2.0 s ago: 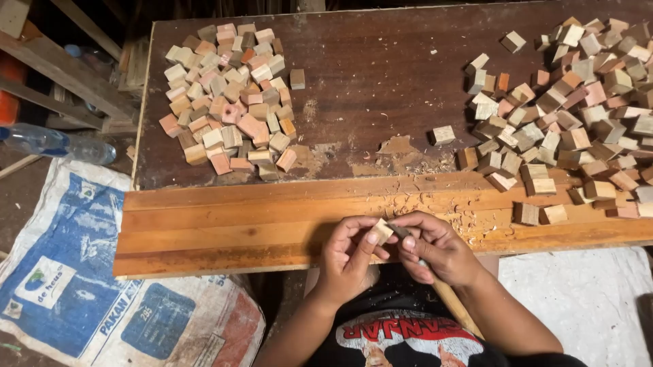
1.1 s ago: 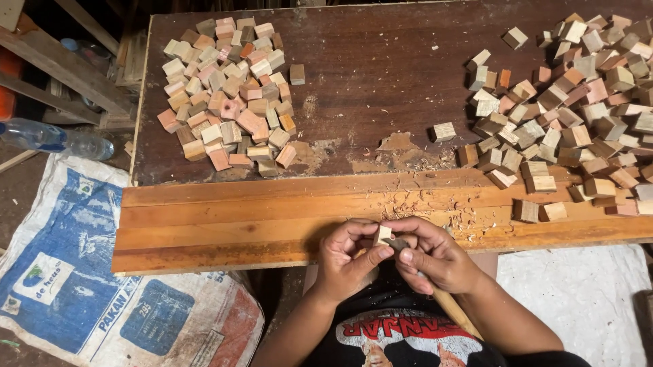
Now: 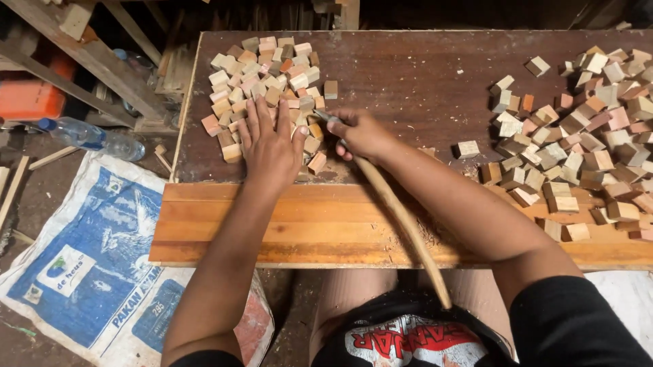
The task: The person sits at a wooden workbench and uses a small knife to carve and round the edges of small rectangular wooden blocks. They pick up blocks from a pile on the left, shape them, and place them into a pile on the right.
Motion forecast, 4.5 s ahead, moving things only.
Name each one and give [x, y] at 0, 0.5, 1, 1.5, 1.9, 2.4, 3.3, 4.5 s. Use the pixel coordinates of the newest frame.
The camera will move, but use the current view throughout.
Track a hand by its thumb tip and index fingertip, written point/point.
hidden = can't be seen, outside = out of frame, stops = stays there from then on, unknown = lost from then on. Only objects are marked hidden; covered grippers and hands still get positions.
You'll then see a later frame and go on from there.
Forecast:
carving knife with long wooden handle: [393, 204] [557, 264] [500, 297] [467, 302] [470, 301] [468, 300] [470, 298] [465, 295]
pale cream wooden block: [336, 180] [294, 145] stops
gray-brown wooden block: [466, 149] [470, 150] [446, 217] [406, 238] [406, 237] [404, 233] [408, 240] [405, 232]
left hand: [302, 129]/[283, 104] [471, 152]/[461, 128] [443, 229]/[442, 206] [407, 248]/[399, 226] [403, 245]/[397, 227] [405, 246]/[398, 220] [407, 256]/[403, 234] [407, 246]/[408, 225]
right hand: [333, 127]/[328, 117] [537, 169]/[523, 143] [477, 244]/[460, 216] [430, 260]/[413, 236] [433, 252]/[416, 232] [432, 257]/[414, 225] [438, 258]/[419, 229] [434, 257]/[418, 236]

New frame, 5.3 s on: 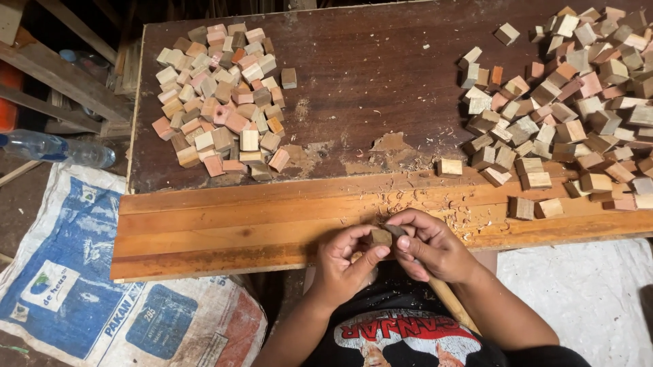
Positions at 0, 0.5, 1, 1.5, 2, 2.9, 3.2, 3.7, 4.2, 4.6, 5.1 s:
gray-brown wooden block: [381, 239] [376, 230] [381, 237] [371, 227] [368, 228] [372, 231] [379, 231] [378, 232] [377, 232] [375, 235] [378, 243]
left hand: [384, 252]/[380, 233] [379, 247]/[372, 223] [377, 254]/[379, 228] [380, 240]/[365, 215] [374, 239]/[359, 221] [376, 249]/[366, 223] [382, 253]/[370, 229] [379, 251]/[368, 229] [369, 241]/[375, 220] [368, 243]/[373, 221] [368, 238]/[373, 230]
right hand: [401, 244]/[385, 231] [401, 253]/[384, 219] [406, 242]/[391, 224] [410, 245]/[390, 223] [390, 254]/[376, 224] [409, 250]/[390, 219] [398, 258]/[380, 221] [395, 258]/[377, 224] [404, 252]/[383, 219] stops

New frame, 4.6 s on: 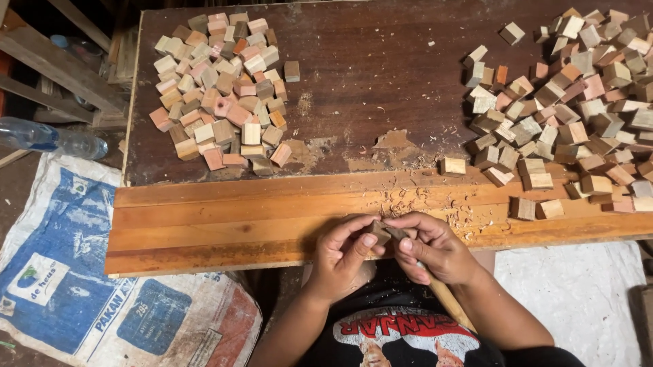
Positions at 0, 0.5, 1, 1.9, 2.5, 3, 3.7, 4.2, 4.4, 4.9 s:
carving knife with long wooden handle: [434, 282] [436, 291] [436, 241] [542, 231] [489, 290] [428, 293] [452, 282] [437, 294] [441, 284] [441, 290]
gray-brown wooden block: [379, 233] [381, 242] [277, 159] [231, 95] stops
light orange wooden block: [453, 165] [453, 165] [453, 165] [453, 165] [438, 203] [369, 225] [381, 241] [379, 231] [385, 238] [380, 233]
left hand: [371, 241]/[377, 220] [370, 236]/[375, 229] [293, 158]/[284, 153] [401, 168]/[408, 137] [436, 216]/[431, 202] [371, 238]/[363, 228] [385, 248]/[378, 238] [378, 247]/[374, 224] [382, 252]/[379, 230] [383, 249]/[373, 222]
right hand: [405, 248]/[388, 225] [404, 251]/[385, 226] [374, 167]/[359, 148] [521, 145]/[503, 118] [465, 237]/[449, 209] [388, 249]/[372, 216] [417, 228]/[403, 206] [401, 256]/[381, 229] [409, 245]/[391, 225] [407, 253]/[387, 214]

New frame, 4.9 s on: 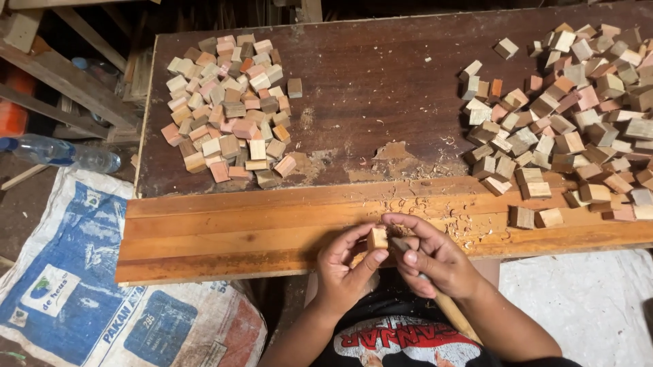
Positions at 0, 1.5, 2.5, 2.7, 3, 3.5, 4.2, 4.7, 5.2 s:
carving knife with long wooden handle: [439, 295] [440, 294] [454, 286] [453, 286] [445, 289] [433, 301] [448, 289] [437, 300] [442, 299]
light orange wooden block: [377, 239] [378, 241] [388, 264] [377, 240] [373, 235] [377, 230] [383, 238] [381, 242] [387, 245]
left hand: [381, 255]/[372, 228] [376, 249]/[373, 231] [384, 274]/[387, 255] [371, 252]/[368, 238] [380, 248]/[369, 215] [376, 246]/[371, 220] [387, 252]/[383, 226] [383, 260]/[376, 237] [385, 261]/[380, 237]
right hand: [405, 258]/[385, 220] [406, 255]/[388, 228] [428, 246]/[414, 225] [425, 242]/[419, 224] [413, 251]/[398, 224] [392, 259]/[381, 222] [418, 249]/[399, 218] [404, 264]/[384, 237] [408, 262]/[390, 244]

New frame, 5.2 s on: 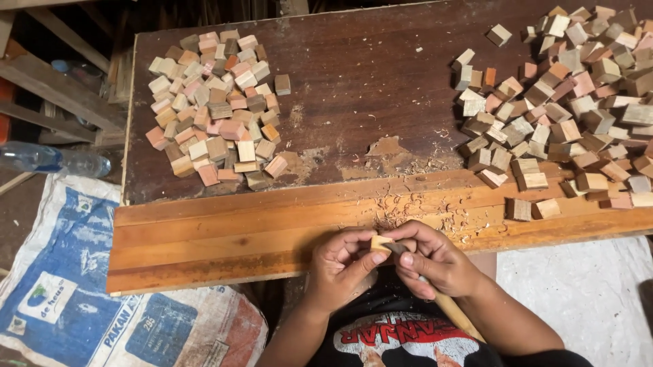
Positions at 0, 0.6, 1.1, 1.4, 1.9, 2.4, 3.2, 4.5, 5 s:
carving knife with long wooden handle: [439, 297] [440, 292] [438, 290] [436, 295] [442, 286] [438, 293] [433, 295] [398, 216] [363, 188]
light orange wooden block: [382, 245] [371, 234] [381, 244] [381, 236] [381, 233] [365, 240] [372, 245] [288, 193] [249, 161]
left hand: [381, 259]/[375, 236] [376, 249]/[370, 224] [381, 257]/[378, 234] [381, 251]/[376, 227] [374, 242]/[384, 221] [371, 254]/[371, 222] [377, 260]/[372, 237] [283, 200]/[281, 177] [253, 134]/[209, 104]
right hand: [404, 261]/[384, 242] [408, 255]/[388, 222] [404, 252]/[386, 239] [400, 258]/[382, 230] [412, 248]/[396, 226] [405, 257]/[384, 228] [396, 263]/[379, 244] [326, 131]/[308, 112] [272, 120]/[260, 103]

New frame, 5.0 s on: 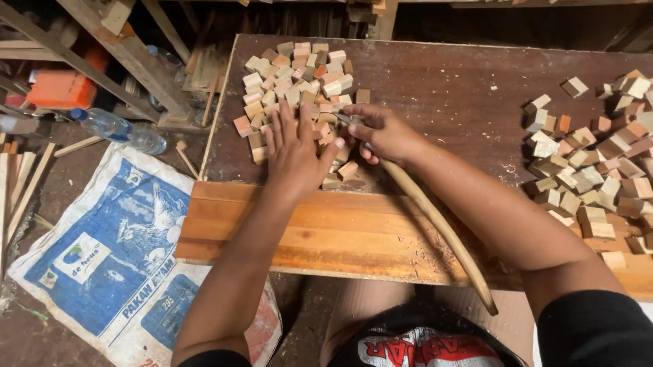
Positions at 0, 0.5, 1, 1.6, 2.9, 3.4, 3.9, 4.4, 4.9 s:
carving knife with long wooden handle: [428, 207] [621, 286] [606, 355] [499, 321] [506, 314] [501, 326] [503, 328] [505, 331] [516, 317]
light orange wooden block: [336, 161] [307, 129] stops
olive-brown wooden block: [545, 186] [545, 186] [551, 185] [442, 244] [449, 252] [445, 257] [447, 259] [451, 259] [451, 254]
left hand: [341, 138]/[303, 105] [510, 200]/[504, 194] [532, 187]/[539, 188] [442, 263]/[431, 248] [443, 263]/[443, 246] [446, 274]/[438, 249] [447, 279]/[438, 252] [449, 278]/[444, 250] [444, 264]/[455, 244]
right hand: [354, 129]/[345, 112] [617, 193]/[605, 162] [607, 280]/[587, 249] [456, 271]/[447, 235] [472, 271]/[459, 248] [467, 286]/[447, 249] [465, 288]/[450, 253] [466, 290]/[451, 252] [494, 275]/[475, 246]

